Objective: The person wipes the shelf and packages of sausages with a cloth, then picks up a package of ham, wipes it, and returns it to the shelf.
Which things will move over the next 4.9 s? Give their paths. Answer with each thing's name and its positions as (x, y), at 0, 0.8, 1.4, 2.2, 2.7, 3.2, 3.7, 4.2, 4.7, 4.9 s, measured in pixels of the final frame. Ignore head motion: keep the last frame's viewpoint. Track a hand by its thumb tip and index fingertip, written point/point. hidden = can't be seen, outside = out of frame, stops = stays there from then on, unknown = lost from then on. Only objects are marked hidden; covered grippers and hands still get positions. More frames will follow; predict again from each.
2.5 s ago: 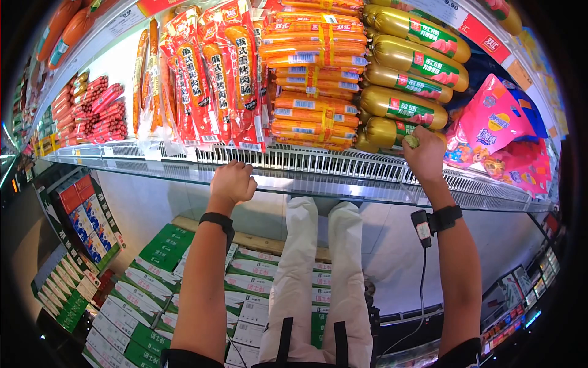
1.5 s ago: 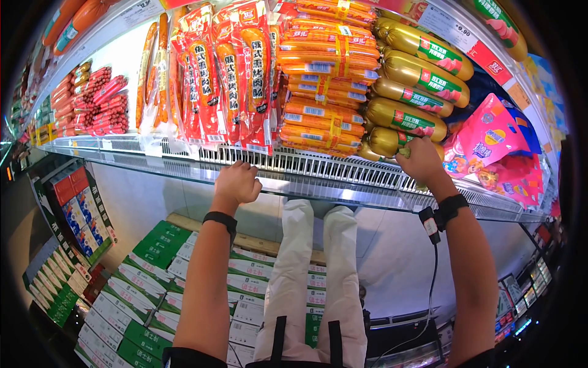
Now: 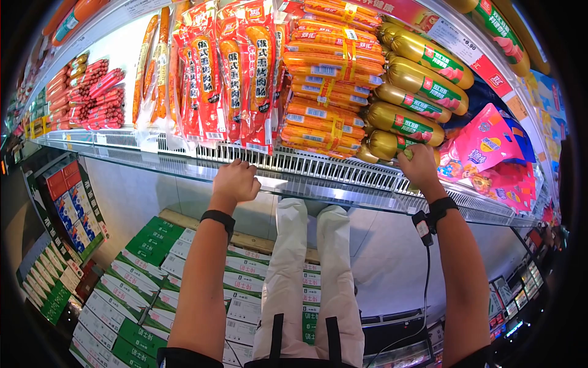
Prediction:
green cloth: (409, 155) (410, 150) (411, 153) (397, 168) (397, 169) (399, 165) (399, 163) (401, 164) (405, 159) (405, 158)
right hand: (400, 156)/(406, 155) (403, 152)/(410, 152) (401, 154)/(409, 155) (392, 165)/(403, 161) (393, 166)/(404, 162) (395, 166)/(404, 159) (393, 163)/(402, 158) (395, 167)/(404, 160) (398, 162)/(405, 157) (398, 161)/(405, 159)

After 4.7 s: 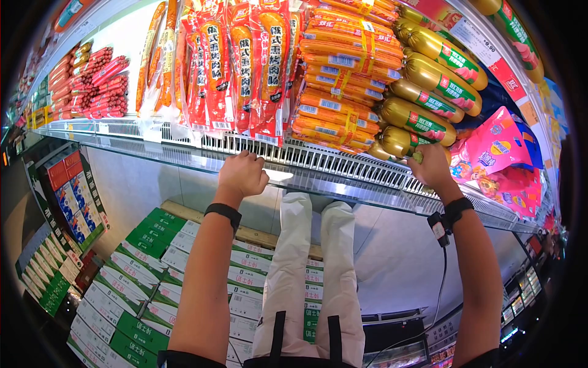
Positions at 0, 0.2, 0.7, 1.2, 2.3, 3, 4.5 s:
green cloth: (417, 157) (418, 157) (412, 158) (410, 165) hidden hidden (429, 189)
right hand: (410, 160)/(416, 155) (411, 159)/(417, 157) (404, 152)/(420, 153) (397, 141)/(418, 150) (430, 157)/(429, 139) (419, 153)/(419, 145) (404, 162)/(421, 165)

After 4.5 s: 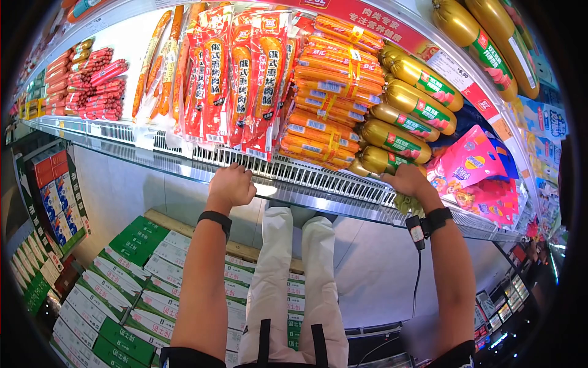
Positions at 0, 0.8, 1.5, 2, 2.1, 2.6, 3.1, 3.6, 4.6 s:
left hand: (249, 185)/(243, 182) (248, 186)/(243, 181) (248, 185)/(243, 182) (252, 187)/(247, 178) (272, 192)/(262, 188) (349, 156)/(325, 159) (346, 146)/(326, 151) (353, 139)/(328, 149) (347, 147)/(326, 155)
right hand: (382, 177)/(398, 180) (386, 156)/(397, 173) stops

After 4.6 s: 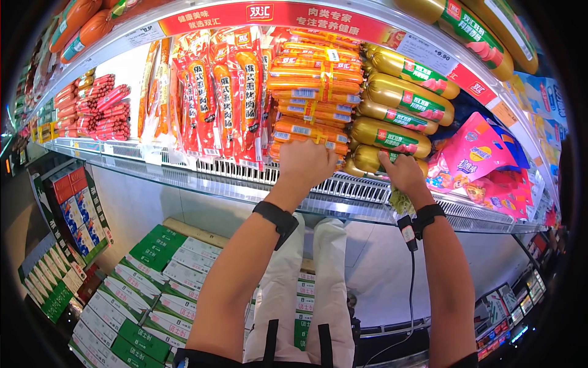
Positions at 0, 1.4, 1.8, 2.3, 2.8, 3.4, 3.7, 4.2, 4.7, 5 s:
green cloth: (400, 200) (398, 200) (399, 200) (399, 201) (398, 201) (395, 201) (395, 198) (379, 232) (313, 292) (292, 358)
left hand: (332, 151)/(313, 160) (329, 146)/(315, 150) (330, 147)/(316, 149) (329, 153)/(312, 152) (321, 154)/(316, 152) (323, 154)/(316, 152) (306, 200)/(297, 201) (247, 237)/(245, 233) (246, 283)/(249, 284) (227, 289)/(228, 286)
right hand: (379, 156)/(394, 169) (380, 155)/(394, 171) (381, 155)/(394, 171) (381, 156)/(393, 171) (381, 155)/(394, 171) (382, 161)/(390, 166) (389, 163)/(384, 170) (379, 211)/(386, 213) (307, 269)/(305, 272) (295, 357)/(280, 343)

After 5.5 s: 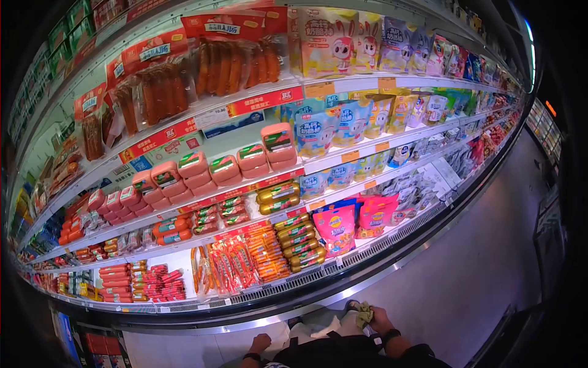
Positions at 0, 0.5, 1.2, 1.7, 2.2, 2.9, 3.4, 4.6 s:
green cloth: (365, 315) (406, 302) (415, 302) (395, 309) (425, 226) (368, 255) (374, 245) (381, 237)
pink ham package with green label: (278, 140) (278, 140) (279, 137) (278, 140) (365, 223) (345, 258) (356, 252) (339, 248)
left hand: (269, 338)/(270, 340) (334, 300)/(331, 299) (289, 147)/(278, 129) (288, 146)/(277, 130) (353, 201)/(368, 197) (334, 243)/(347, 236) (344, 239)/(349, 227) (336, 264)/(332, 228)
right hand: (368, 309)/(361, 310) (409, 294)/(404, 296) (419, 296)/(412, 299) (398, 305)/(393, 310) (430, 228)/(430, 215) (367, 268)/(365, 244) (360, 265)/(361, 229) (359, 248)/(365, 220)

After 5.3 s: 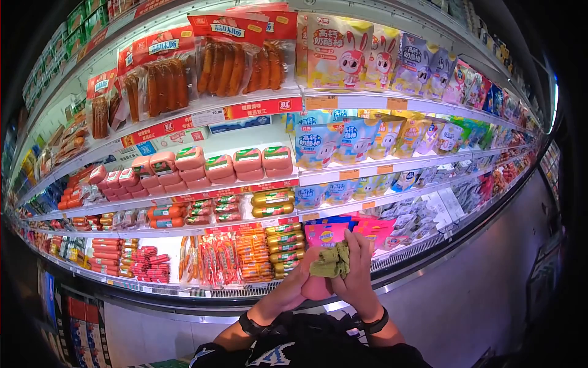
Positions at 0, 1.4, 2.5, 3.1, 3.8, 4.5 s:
green cloth: (331, 262) (322, 295) (322, 294) (339, 276) (348, 250) (377, 304)
pink ham package with green label: (318, 276) (302, 262) (308, 265) (318, 272) (300, 244) (281, 147)
left hand: (311, 261)/(327, 248) (277, 256)/(303, 245) (286, 263)/(306, 251) (310, 281)/(321, 248) (295, 250)/(297, 225) (281, 154)/(280, 135)
right hand: (327, 270)/(347, 232) (329, 300)/(314, 271) (316, 301)/(319, 273) (337, 281)/(338, 263) (340, 260)/(342, 244) (380, 301)/(380, 299)

